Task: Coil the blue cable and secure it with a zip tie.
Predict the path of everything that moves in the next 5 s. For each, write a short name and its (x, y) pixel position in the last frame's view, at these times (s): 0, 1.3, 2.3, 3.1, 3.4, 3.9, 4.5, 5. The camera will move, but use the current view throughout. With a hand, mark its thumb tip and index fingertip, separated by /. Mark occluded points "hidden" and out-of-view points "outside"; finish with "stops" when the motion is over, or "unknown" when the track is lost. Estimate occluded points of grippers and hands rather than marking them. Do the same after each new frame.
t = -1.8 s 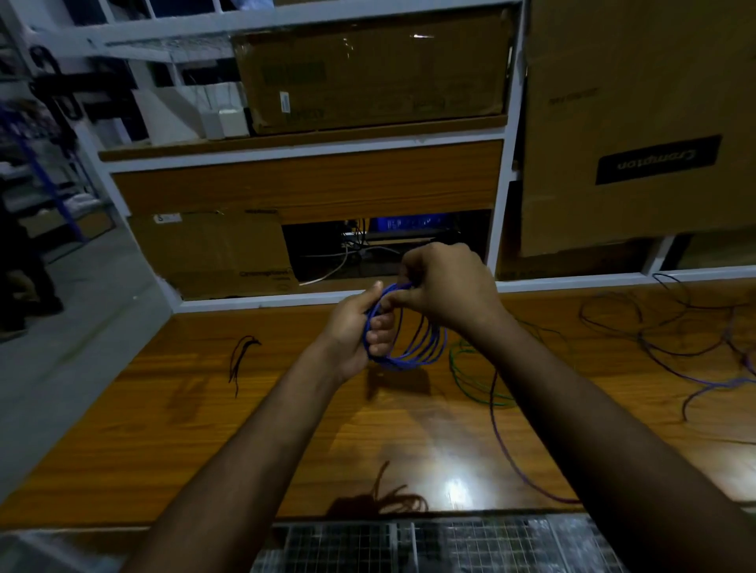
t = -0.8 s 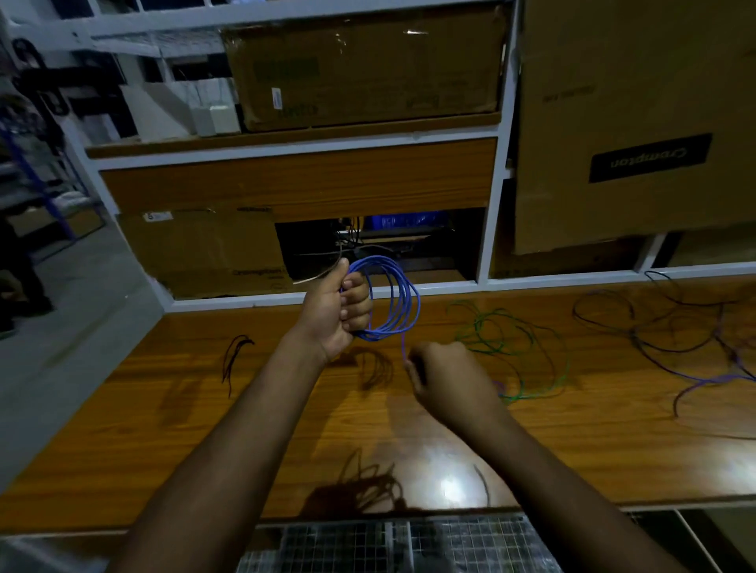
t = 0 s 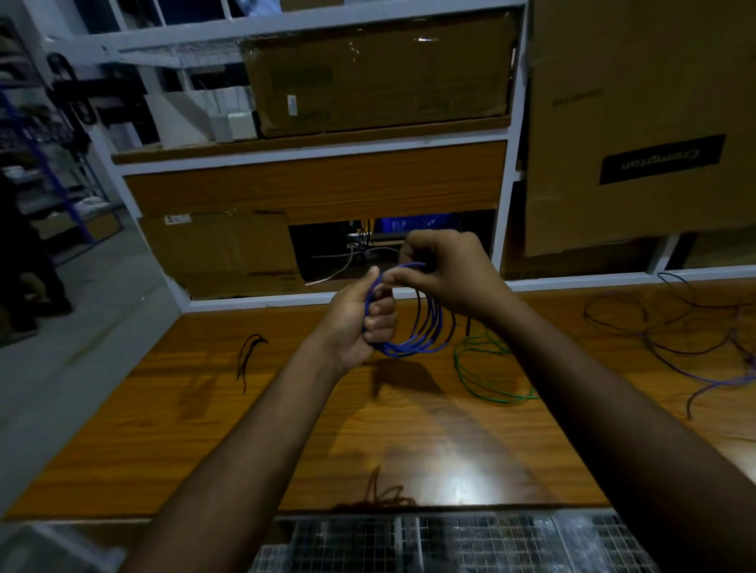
blue cable: (408, 313) (407, 326) (432, 360) (286, 372) (245, 380) (218, 399) (200, 406) (221, 403)
left hand: (377, 270)/(379, 295) (361, 274)/(399, 304) (402, 313)/(415, 338) (274, 332)/(274, 355) (240, 350)/(238, 363) (219, 359)/(215, 379) (195, 374)/(186, 388) (216, 371)/(209, 385)
right hand: (385, 273)/(406, 269) (417, 284)/(416, 311) (445, 319)/(446, 342) (298, 332)/(295, 355) (258, 341)/(261, 364) (236, 360)/(237, 382) (251, 387)/(261, 384) (294, 383)/(296, 384)

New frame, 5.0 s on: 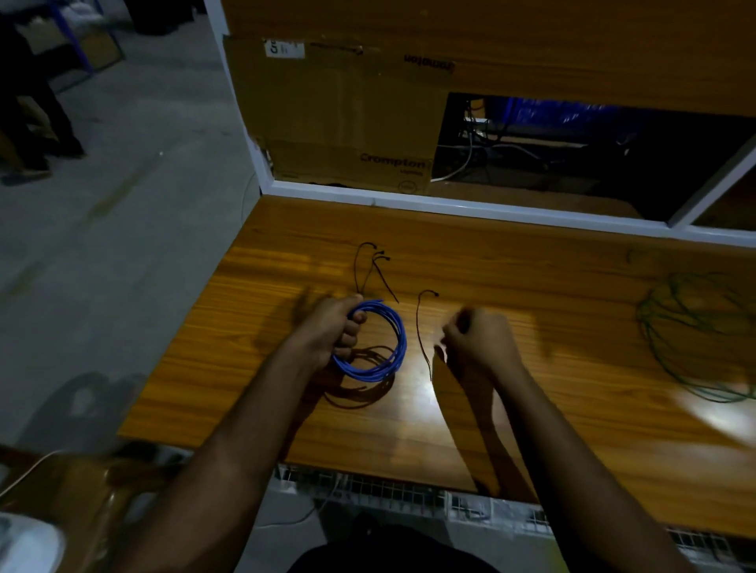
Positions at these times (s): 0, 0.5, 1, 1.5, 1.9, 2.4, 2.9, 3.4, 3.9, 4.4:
blue cable: (370, 340) (411, 347) (535, 366) (642, 387) (684, 386) (686, 394) (676, 373) (724, 424) (720, 433) (723, 433)
black zip tie: (419, 331) (441, 328) (529, 330) (629, 334) (702, 326) (683, 376) (683, 378) outside (733, 410) (731, 411)
left hand: (357, 296)/(357, 317) (400, 296)/(401, 322) (535, 309)/(539, 317) (652, 328)/(653, 327) (698, 326)/(690, 334) (714, 334)/(717, 345) (671, 315)/(690, 332) (715, 349)/(723, 364) (712, 360)/(723, 369) (717, 359)/(737, 374)
right hand: (448, 324)/(449, 326) (461, 297)/(462, 295) (562, 280)/(571, 281) (665, 311)/(679, 307) (751, 291)/outside (731, 318)/(733, 317) (707, 458)/(699, 414) outside outside outside

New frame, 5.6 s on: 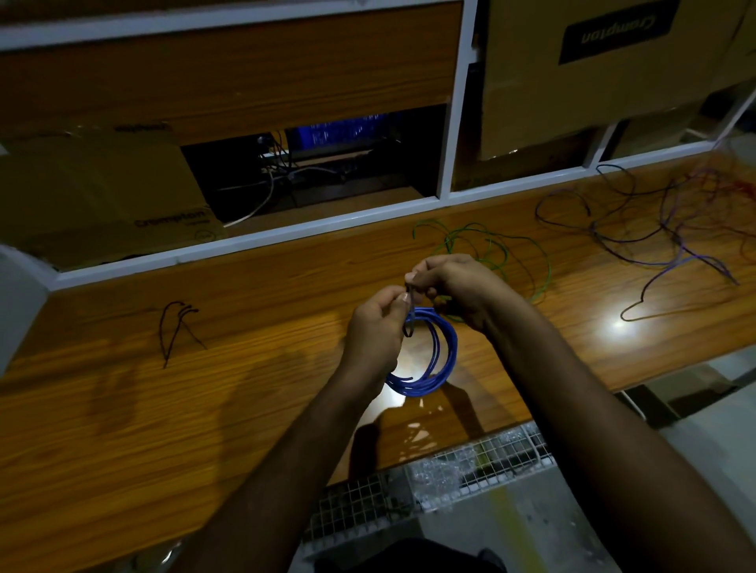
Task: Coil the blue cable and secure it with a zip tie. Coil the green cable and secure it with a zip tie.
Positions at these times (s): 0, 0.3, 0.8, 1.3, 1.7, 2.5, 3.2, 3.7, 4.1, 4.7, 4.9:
blue cable: (421, 352) (425, 360) (405, 370) (379, 359) (349, 333) (373, 272) (381, 276) stops
black zip tie: (410, 310) (421, 276) (393, 292) (363, 293) (334, 279) (363, 235) stops
green cable: (490, 254) (490, 254) (490, 254) (490, 254) (490, 254) (490, 254) (475, 284) (515, 316) (568, 331) (535, 353) (525, 358)
left hand: (401, 292)/(421, 297) (402, 300)/(423, 313) (381, 318)/(399, 329) (348, 317)/(356, 324) (321, 289)/(330, 305) (348, 269)/(343, 254) (379, 329)/(373, 312) (453, 350)/(422, 314) (451, 358)/(439, 354) (390, 372)/(379, 366) (390, 376)/(384, 368)
right hand: (410, 281)/(409, 283) (434, 236)/(428, 237) (395, 232)/(392, 236) (363, 247)/(362, 250) (366, 312)/(366, 327) (408, 266)/(414, 264) (469, 350)/(466, 340) (489, 328)/(486, 325) (507, 383)/(505, 369) (520, 332)/(529, 352) (484, 351)/(506, 348)

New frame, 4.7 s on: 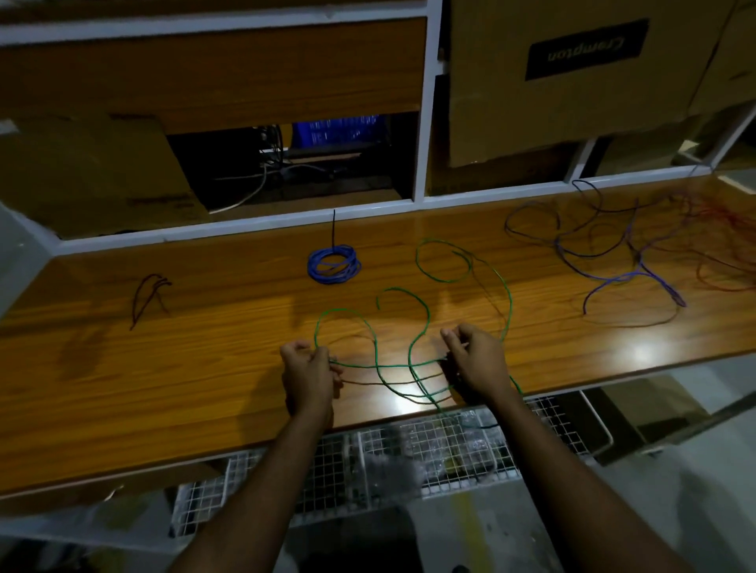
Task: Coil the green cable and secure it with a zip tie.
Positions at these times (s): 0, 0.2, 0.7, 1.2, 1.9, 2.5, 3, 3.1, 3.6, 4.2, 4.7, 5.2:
green cable: (416, 337) (414, 341) (420, 321) (412, 318) (404, 279) (378, 266) (385, 258) (383, 254) (392, 224) (376, 207) (380, 218) (364, 189)
left hand: (321, 352)/(312, 346) (320, 356)/(312, 347) (356, 338)/(345, 302) (336, 251)/(339, 233) (305, 169)/(327, 159) (355, 194)/(363, 205) (350, 171)/(352, 190) (349, 166)/(345, 186) (334, 151)/(333, 168) (330, 146)/(333, 166) (330, 149)/(335, 168) (289, 124)/(295, 141)
right hand: (445, 328)/(452, 348) (413, 343)/(437, 344) (411, 317)/(429, 309) (414, 264)/(415, 268) (419, 305)/(411, 296) (396, 189)/(374, 177) (394, 169)/(393, 210) (399, 181)/(390, 213) (433, 277)/(430, 278) (386, 239)/(347, 239) (387, 177)/(409, 144) (412, 284)/(412, 289)

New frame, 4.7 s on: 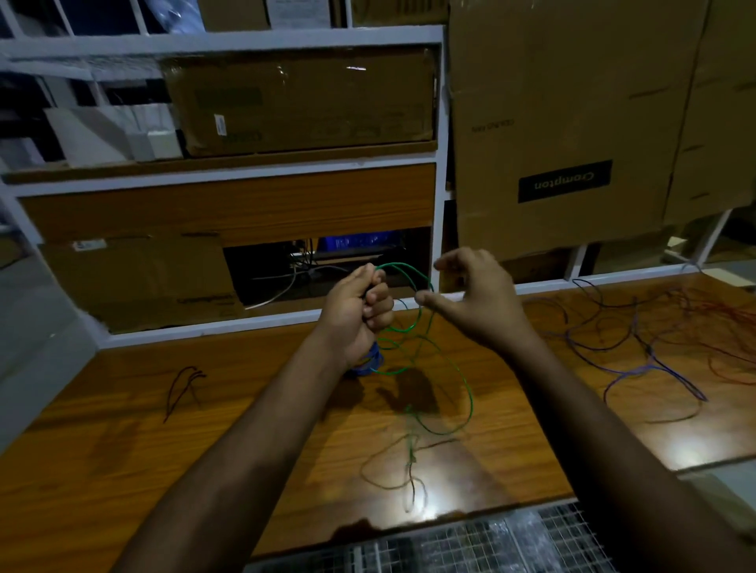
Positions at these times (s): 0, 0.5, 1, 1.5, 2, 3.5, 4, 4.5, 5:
green cable: (408, 319) (394, 294) (394, 304) (408, 322) (410, 324) (381, 303) (374, 295) (396, 288) (383, 287)
left hand: (371, 268)/(376, 283) (340, 250)/(346, 264) (359, 259)/(365, 274) (387, 270)/(400, 280) (396, 277)/(405, 292) (367, 269)/(372, 279) (351, 274)/(357, 283) (367, 263)/(372, 272) (363, 266)/(368, 275)
right hand: (418, 289)/(434, 264) (441, 379)/(440, 383) (413, 368)/(395, 364) (401, 267)/(406, 256) (415, 272)/(412, 271) (386, 375)/(379, 383) (521, 240)/(518, 238) (448, 370)/(441, 377) (431, 294)/(417, 300)

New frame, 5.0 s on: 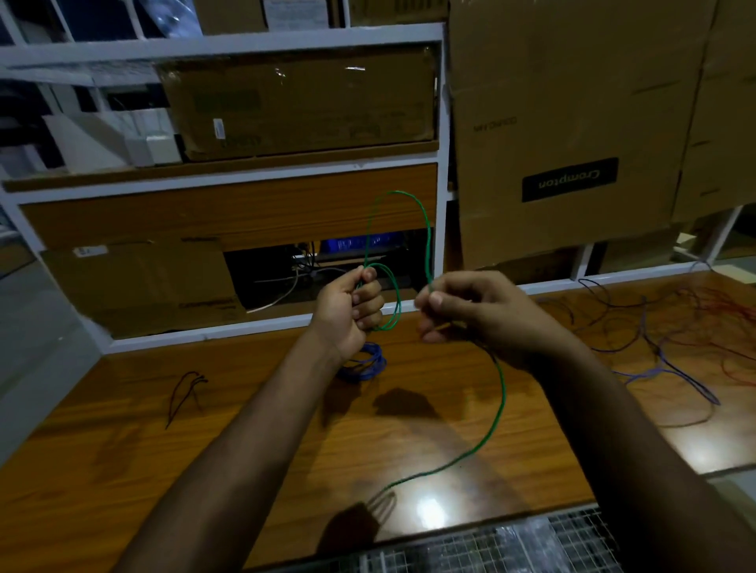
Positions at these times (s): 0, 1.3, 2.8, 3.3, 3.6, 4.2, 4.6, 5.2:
green cable: (383, 293) (390, 287) (389, 280) (403, 303) (393, 295) (392, 286) (395, 312) (383, 303)
left hand: (363, 271)/(367, 280) (374, 268)/(383, 282) (365, 251)/(378, 266) (383, 262)/(394, 288) (370, 251)/(372, 280) (369, 253)/(372, 273) (388, 270)/(398, 291) (358, 263)/(352, 288)
right hand: (432, 300)/(418, 306) (396, 316)/(377, 311) (417, 381)/(431, 393) (407, 253)/(411, 251) (419, 255)/(440, 290) (412, 382)/(428, 405) (402, 299)/(387, 296) (440, 268)/(465, 302)

